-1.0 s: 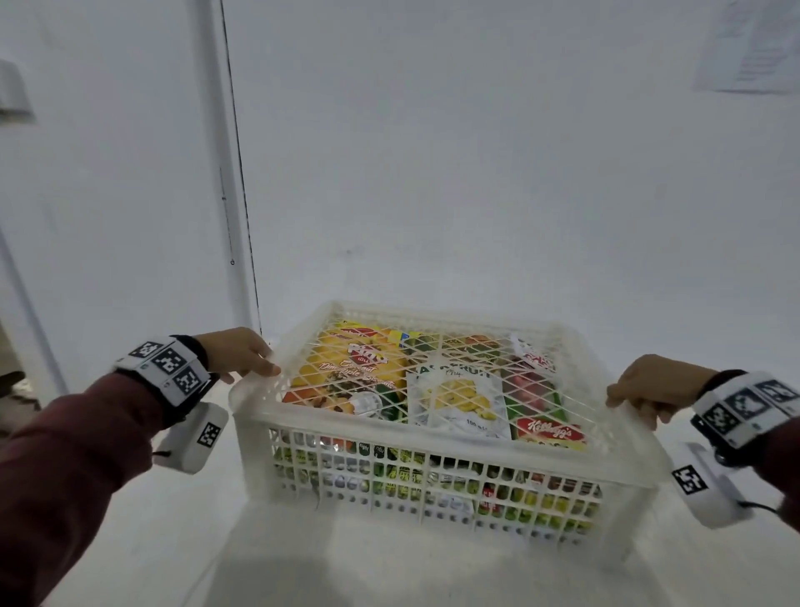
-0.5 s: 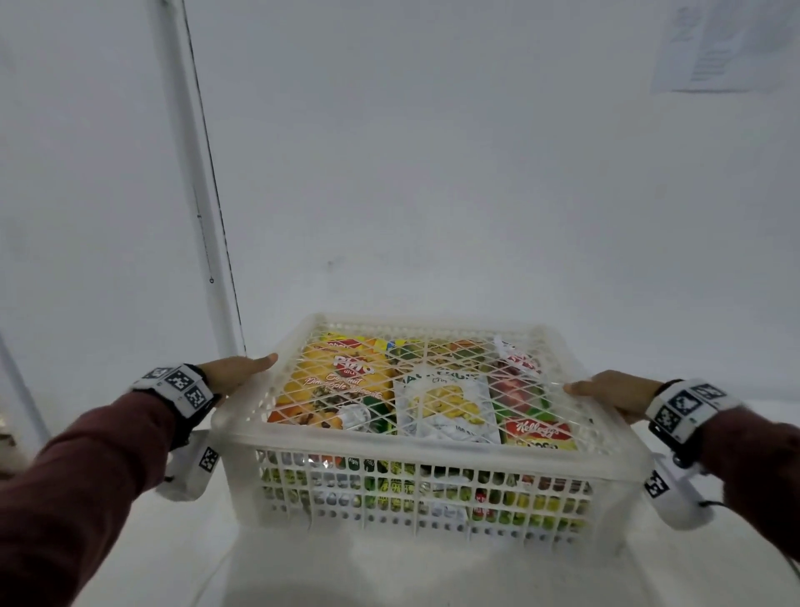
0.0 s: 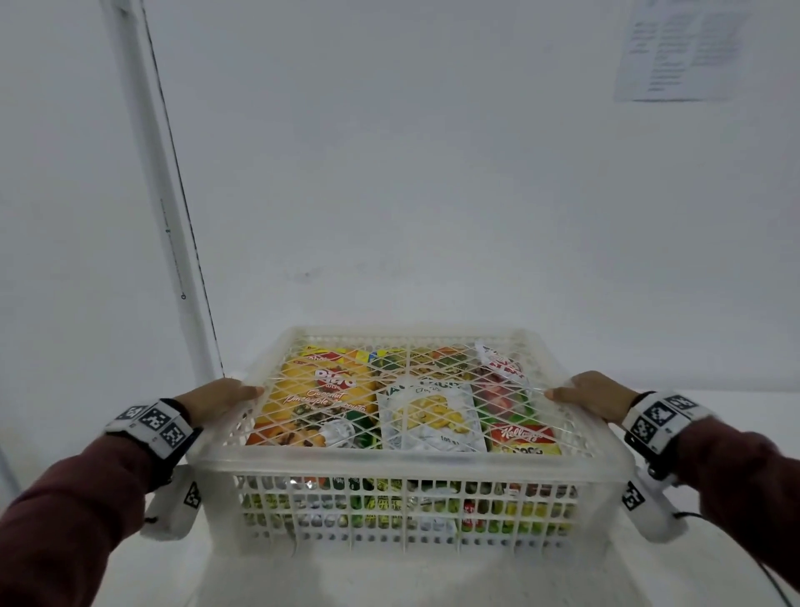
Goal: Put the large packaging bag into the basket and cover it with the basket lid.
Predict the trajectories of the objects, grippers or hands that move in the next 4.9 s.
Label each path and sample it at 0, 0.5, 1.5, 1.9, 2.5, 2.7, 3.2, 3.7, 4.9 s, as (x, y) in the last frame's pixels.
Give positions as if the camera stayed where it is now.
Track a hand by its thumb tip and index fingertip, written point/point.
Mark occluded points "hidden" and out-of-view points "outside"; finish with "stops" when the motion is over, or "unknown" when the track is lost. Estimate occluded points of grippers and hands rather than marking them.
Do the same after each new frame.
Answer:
white lidded plastic basket of snack bags: (410, 436) (499, 458) outside outside outside outside outside outside outside
left hand: (272, 386)/(247, 408) (341, 392)/(324, 413) outside outside outside outside outside outside outside
right hand: (542, 393)/(579, 401) (664, 431)/(712, 449) outside unknown

